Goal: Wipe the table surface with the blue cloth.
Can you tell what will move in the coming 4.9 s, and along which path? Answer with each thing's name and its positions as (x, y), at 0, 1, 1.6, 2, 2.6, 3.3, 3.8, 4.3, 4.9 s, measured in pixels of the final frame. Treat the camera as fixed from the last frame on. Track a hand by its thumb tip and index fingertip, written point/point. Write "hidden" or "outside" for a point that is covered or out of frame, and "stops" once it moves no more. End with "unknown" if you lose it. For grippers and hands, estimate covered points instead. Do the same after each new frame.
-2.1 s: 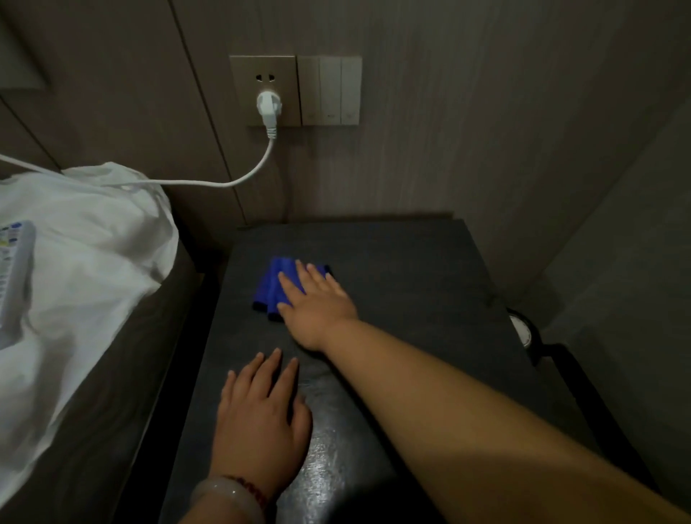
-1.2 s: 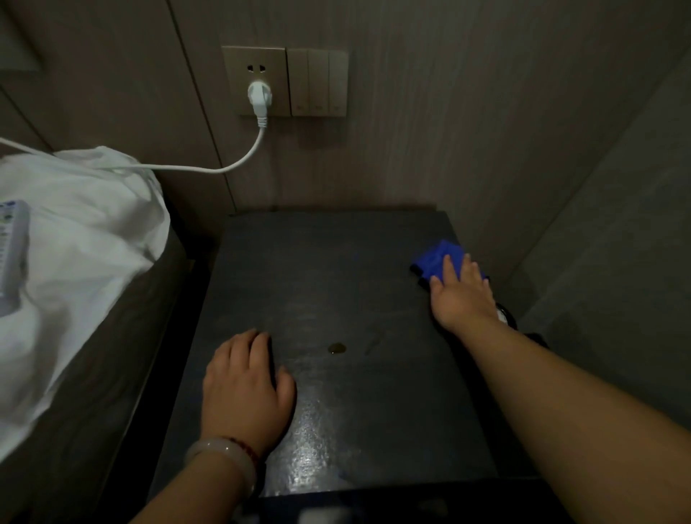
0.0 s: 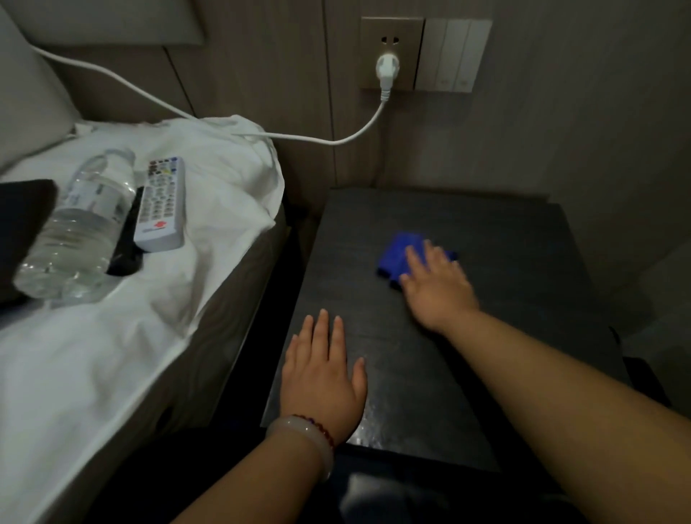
blue cloth: (410, 258) (370, 256) (536, 284) (398, 361) (391, 381) (462, 380) (349, 376) (312, 338) (283, 382)
left hand: (358, 362)/(333, 331) (349, 370)/(333, 345) (343, 376)/(318, 343) (320, 366)/(323, 323) (321, 371)/(315, 330) (323, 374)/(327, 332) (291, 365)/(301, 339) (270, 338)/(281, 311) (135, 259)/(140, 231)
right hand: (405, 272)/(413, 243) (364, 271)/(373, 243) (517, 297)/(540, 276) (400, 392)/(401, 358) (389, 429)/(392, 395) (462, 417)/(465, 382) (346, 421)/(351, 384) (286, 374)/(294, 325) (281, 408)/(280, 381)

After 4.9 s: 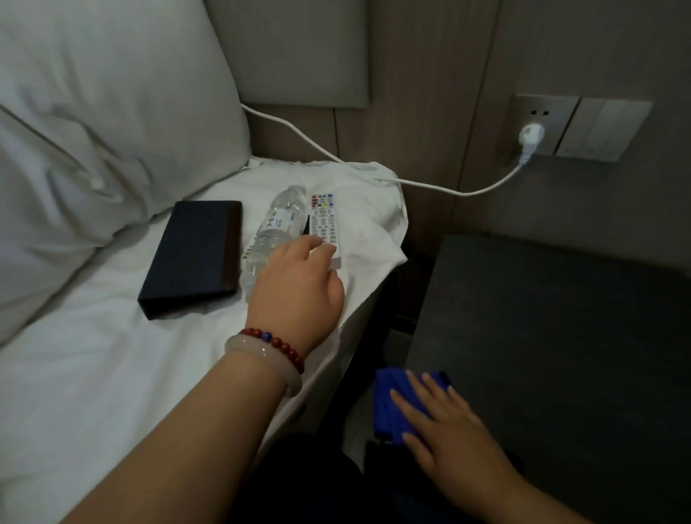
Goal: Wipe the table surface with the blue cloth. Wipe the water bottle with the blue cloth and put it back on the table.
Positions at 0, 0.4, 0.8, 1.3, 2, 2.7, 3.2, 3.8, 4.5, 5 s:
blue cloth: (404, 402) (425, 326) (403, 238) (419, 232) (522, 344) (570, 294) (571, 297) (598, 311) (637, 343) (659, 341)
clear plastic water bottle: (279, 225) (279, 225) (283, 225) (317, 225) (531, 366) (570, 402) (592, 404) (602, 438) (658, 413) (625, 382)
left hand: (330, 273)/(328, 251) (317, 264)/(311, 237) (299, 267)/(279, 222) (319, 236)/(298, 206) (541, 372)/(549, 355) (547, 377)/(545, 371) (577, 389)/(569, 381) (638, 518)/(586, 404) (669, 492)/(651, 393) (644, 441)/(608, 369)
right hand: (405, 425)/(398, 400) (445, 343)/(420, 323) (417, 259)/(396, 236) (433, 237)/(420, 220) (546, 380)/(528, 328) (597, 325)/(583, 287) (608, 327)/(598, 290) (634, 347)/(613, 308) (636, 382)/(621, 345) (657, 358)/(664, 317)

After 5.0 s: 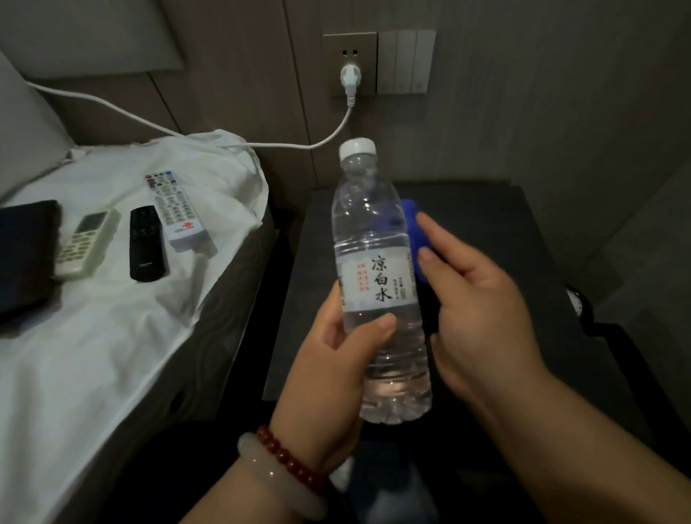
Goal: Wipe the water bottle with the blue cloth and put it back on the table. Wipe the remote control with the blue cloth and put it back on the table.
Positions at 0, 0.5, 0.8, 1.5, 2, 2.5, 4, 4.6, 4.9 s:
blue cloth: (415, 240) (396, 354) (414, 354) (499, 272) (493, 238) (488, 260) (331, 309) (436, 326) (480, 220)
clear plastic water bottle: (378, 281) (312, 218) (365, 204) (494, 161) (526, 150) stops
white TV remote with colored buttons: (176, 208) (176, 208) (176, 208) hidden hidden hidden (269, 188) (419, 251) (410, 259)
left hand: (397, 326)/(391, 275) (353, 249)/(296, 210) (403, 254)/(343, 194) (515, 199)/(483, 167) (530, 189)/(513, 150) (505, 193)/(472, 167) (277, 239)/(281, 218) (420, 297)/(423, 258) (392, 274)/(404, 256)
right hand: (417, 255)/(413, 218) (384, 328)/(371, 305) (401, 324)/(387, 305) (488, 233)/(510, 202) (517, 204)/(514, 202) (505, 226)/(498, 228) (313, 224)/(323, 258) (419, 255)/(403, 260) (476, 235)/(477, 202)

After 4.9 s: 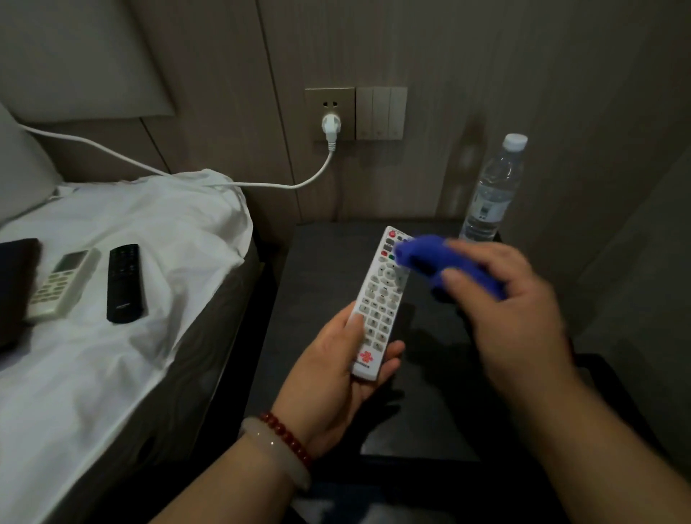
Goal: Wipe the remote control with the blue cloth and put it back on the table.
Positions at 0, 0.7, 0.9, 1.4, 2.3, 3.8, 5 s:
blue cloth: (445, 266) (350, 343) (413, 255) (457, 284) (426, 336) (374, 290) (361, 323)
white TV remote with colored buttons: (381, 303) (353, 277) (397, 294) (383, 284) (409, 310) (399, 310) (372, 266)
left hand: (364, 316)/(378, 297) (330, 292)/(366, 292) (369, 310)/(390, 294) (368, 314)/(369, 279) (399, 342)/(407, 318) (359, 306)/(395, 313) (318, 264)/(368, 257)
right hand: (443, 280)/(441, 250) (374, 368)/(350, 347) (441, 275)/(430, 247) (482, 288)/(464, 275) (411, 297)/(399, 298) (400, 310)/(384, 291) (382, 359)/(364, 340)

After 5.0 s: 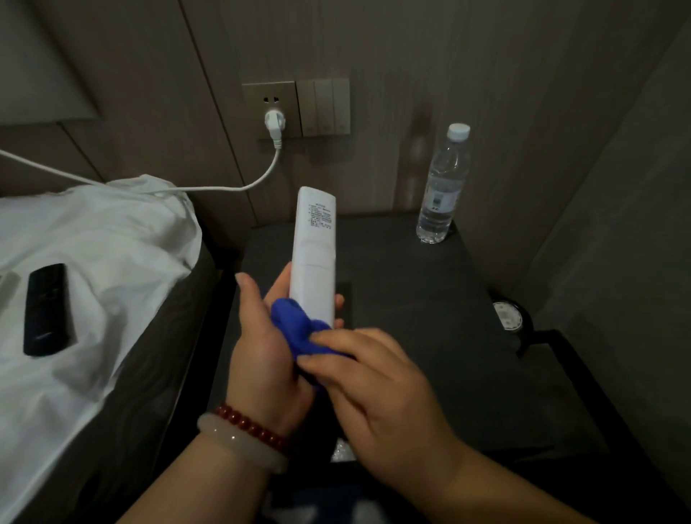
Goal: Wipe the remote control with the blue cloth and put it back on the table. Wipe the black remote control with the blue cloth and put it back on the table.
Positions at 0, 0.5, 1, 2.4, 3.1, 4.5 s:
blue cloth: (302, 332) hidden hidden (296, 333) (166, 382) (341, 262)
white TV remote with colored buttons: (313, 270) (365, 269) (366, 230) (346, 238) stops
black remote control: (45, 309) (45, 309) (45, 309) (45, 309) (7, 306) (314, 333)
left hand: (253, 273)/(311, 260) (339, 304)/(348, 262) (344, 250)/(350, 220) (249, 327)/(256, 309) (77, 325)/(61, 299) (304, 351)/(320, 324)
right hand: (326, 367)/(306, 350) (396, 287)/(378, 229) (399, 238)/(390, 211) (298, 311)/(292, 305) (173, 362)/(161, 356) (345, 282)/(339, 258)

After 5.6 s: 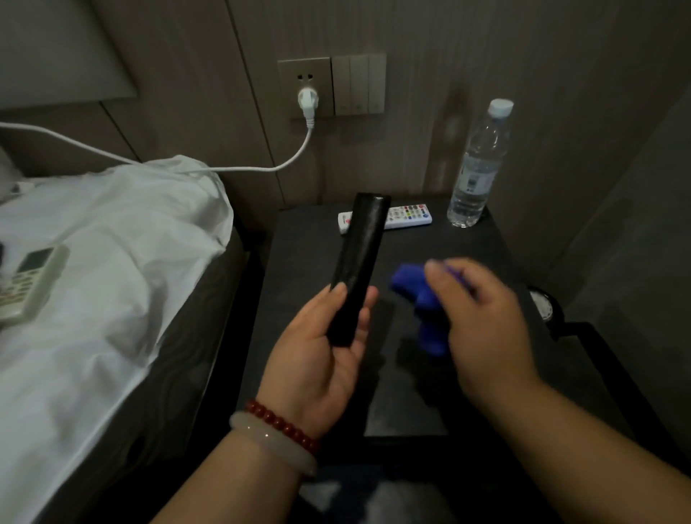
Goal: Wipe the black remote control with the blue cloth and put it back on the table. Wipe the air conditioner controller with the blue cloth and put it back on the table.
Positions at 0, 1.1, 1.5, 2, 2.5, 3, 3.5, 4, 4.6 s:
blue cloth: (428, 300) (405, 227) (377, 250) (355, 330) (447, 295) (430, 266) (427, 271) (386, 286) (263, 353)
black remote control: (358, 268) (387, 307) (380, 288) (336, 246) (393, 278) (394, 242) stops
left hand: (351, 290)/(361, 285) (374, 298)/(426, 331) (369, 298)/(399, 290) (331, 257)/(381, 252) (383, 271)/(393, 264) (384, 256)/(378, 231) (380, 247)/(373, 227) (356, 262)/(364, 252) (138, 308)/(143, 280)
right hand: (418, 265)/(418, 281) (414, 253)/(399, 208) (405, 276)/(377, 232) (388, 351)/(347, 320) (423, 253)/(420, 248) (422, 234)/(429, 240) (422, 236)/(430, 242) (373, 248)/(372, 243) (247, 319)/(253, 329)

